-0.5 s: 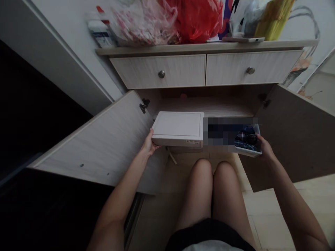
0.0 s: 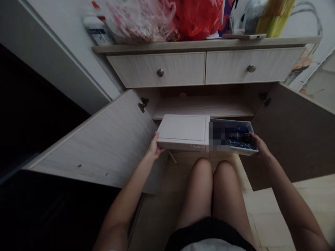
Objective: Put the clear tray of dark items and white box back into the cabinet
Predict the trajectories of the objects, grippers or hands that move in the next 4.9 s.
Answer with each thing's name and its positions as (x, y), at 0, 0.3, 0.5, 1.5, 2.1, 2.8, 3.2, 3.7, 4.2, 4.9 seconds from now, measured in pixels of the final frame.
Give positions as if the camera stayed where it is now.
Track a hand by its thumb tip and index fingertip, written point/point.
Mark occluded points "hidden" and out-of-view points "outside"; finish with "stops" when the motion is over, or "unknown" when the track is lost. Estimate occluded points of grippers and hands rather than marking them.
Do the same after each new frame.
white plastic box: (184, 132) (189, 134) (193, 134) (203, 133) (207, 118) (203, 108) (203, 108) (203, 106) (202, 105) (202, 99)
left hand: (157, 132)/(164, 134) (162, 133)/(169, 136) (166, 134)/(173, 136) (176, 135)/(182, 137) (189, 125)/(189, 123) (188, 113)/(184, 113) (186, 118)/(185, 120) (192, 119)/(188, 109) (196, 119)/(191, 109) (195, 110)/(192, 100)

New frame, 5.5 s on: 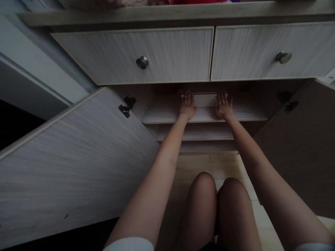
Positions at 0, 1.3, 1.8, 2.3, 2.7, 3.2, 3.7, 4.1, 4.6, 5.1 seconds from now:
light wood cabinet door: (80, 164) (80, 164) (86, 167) (114, 162) (128, 160) (130, 160) (132, 160) (136, 161) (150, 154) (166, 137)
light wood cabinet door: (303, 146) (303, 146) (307, 151) (315, 158) (305, 157) (305, 157) (305, 157) (304, 157) (286, 153) (261, 143)
left hand: (196, 107)/(192, 94) outside (33, 237)/(35, 237) (87, 221)/(83, 217) (104, 215)/(105, 207) (111, 210)/(112, 203) (114, 212)/(115, 203) (121, 207)/(119, 199) (160, 185)/(158, 178) (197, 146)/(195, 144)

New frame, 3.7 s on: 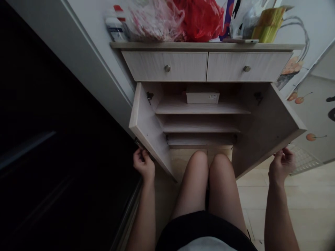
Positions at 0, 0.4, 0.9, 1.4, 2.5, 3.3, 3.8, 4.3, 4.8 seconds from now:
light wood cabinet door: (151, 130) (153, 131) (163, 126) (174, 119) (174, 113) (174, 112) (175, 114) stops
light wood cabinet door: (265, 130) (264, 129) (250, 124) (236, 120) (233, 113) stops
left hand: (144, 150)/(142, 150) (147, 149)/(144, 148) (171, 140)/(169, 138) (195, 123)/(194, 122) (200, 110)/(199, 111) (200, 108)/(200, 109) (193, 113)/(190, 104) (188, 123)/(188, 113) (191, 123)/(193, 113)
right hand: (278, 149)/(281, 150) (276, 149)/(279, 149) (249, 140)/(251, 140) (220, 122)/(221, 123) (208, 108)/(210, 109) (207, 106)/(208, 107) (216, 112)/(219, 102) (219, 126)/(219, 110) (220, 127)/(220, 110)

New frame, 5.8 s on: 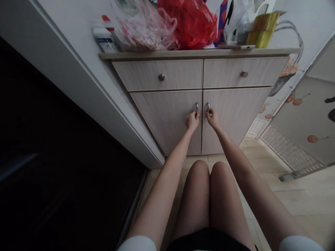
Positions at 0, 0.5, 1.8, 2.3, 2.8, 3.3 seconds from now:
light wood cabinet door: (171, 122) (167, 132) (117, 150) (114, 147) stops
light wood cabinet door: (232, 120) (242, 127) (285, 141) stops
left hand: (198, 116)/(198, 116) (185, 139)/(186, 139) (94, 183)/(89, 174) (131, 178)/(111, 173) (197, 112)/(197, 105) (196, 105)/(196, 99)
right hand: (206, 111)/(206, 113) (229, 135)/(229, 135) (330, 164)/(319, 166) (303, 170)/(327, 165) (226, 162)/(226, 156) (226, 160)/(225, 157)

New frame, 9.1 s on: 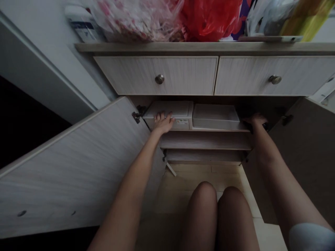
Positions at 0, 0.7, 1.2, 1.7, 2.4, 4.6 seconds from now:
white plastic box: (169, 115) (169, 116) (168, 117) (169, 116) (168, 116) (165, 124)
clear plastic tray: (217, 117) (217, 117) (215, 121) (216, 119) (215, 118) (224, 127)
light wood cabinet door: (86, 171) (86, 171) (86, 171) (86, 171) (86, 171) (97, 179)
light wood cabinet door: (304, 162) (304, 162) (304, 162) (304, 162) (304, 162) (326, 174)
left hand: (173, 118)/(170, 113) (173, 118)/(170, 113) (173, 118)/(170, 113) (173, 118)/(171, 113) (173, 118)/(170, 113) (19, 239)/(35, 217)
right hand: (240, 118)/(257, 113) (244, 122)/(247, 116) (230, 123)/(228, 118) (228, 125)/(228, 125) (228, 123)/(228, 123) outside

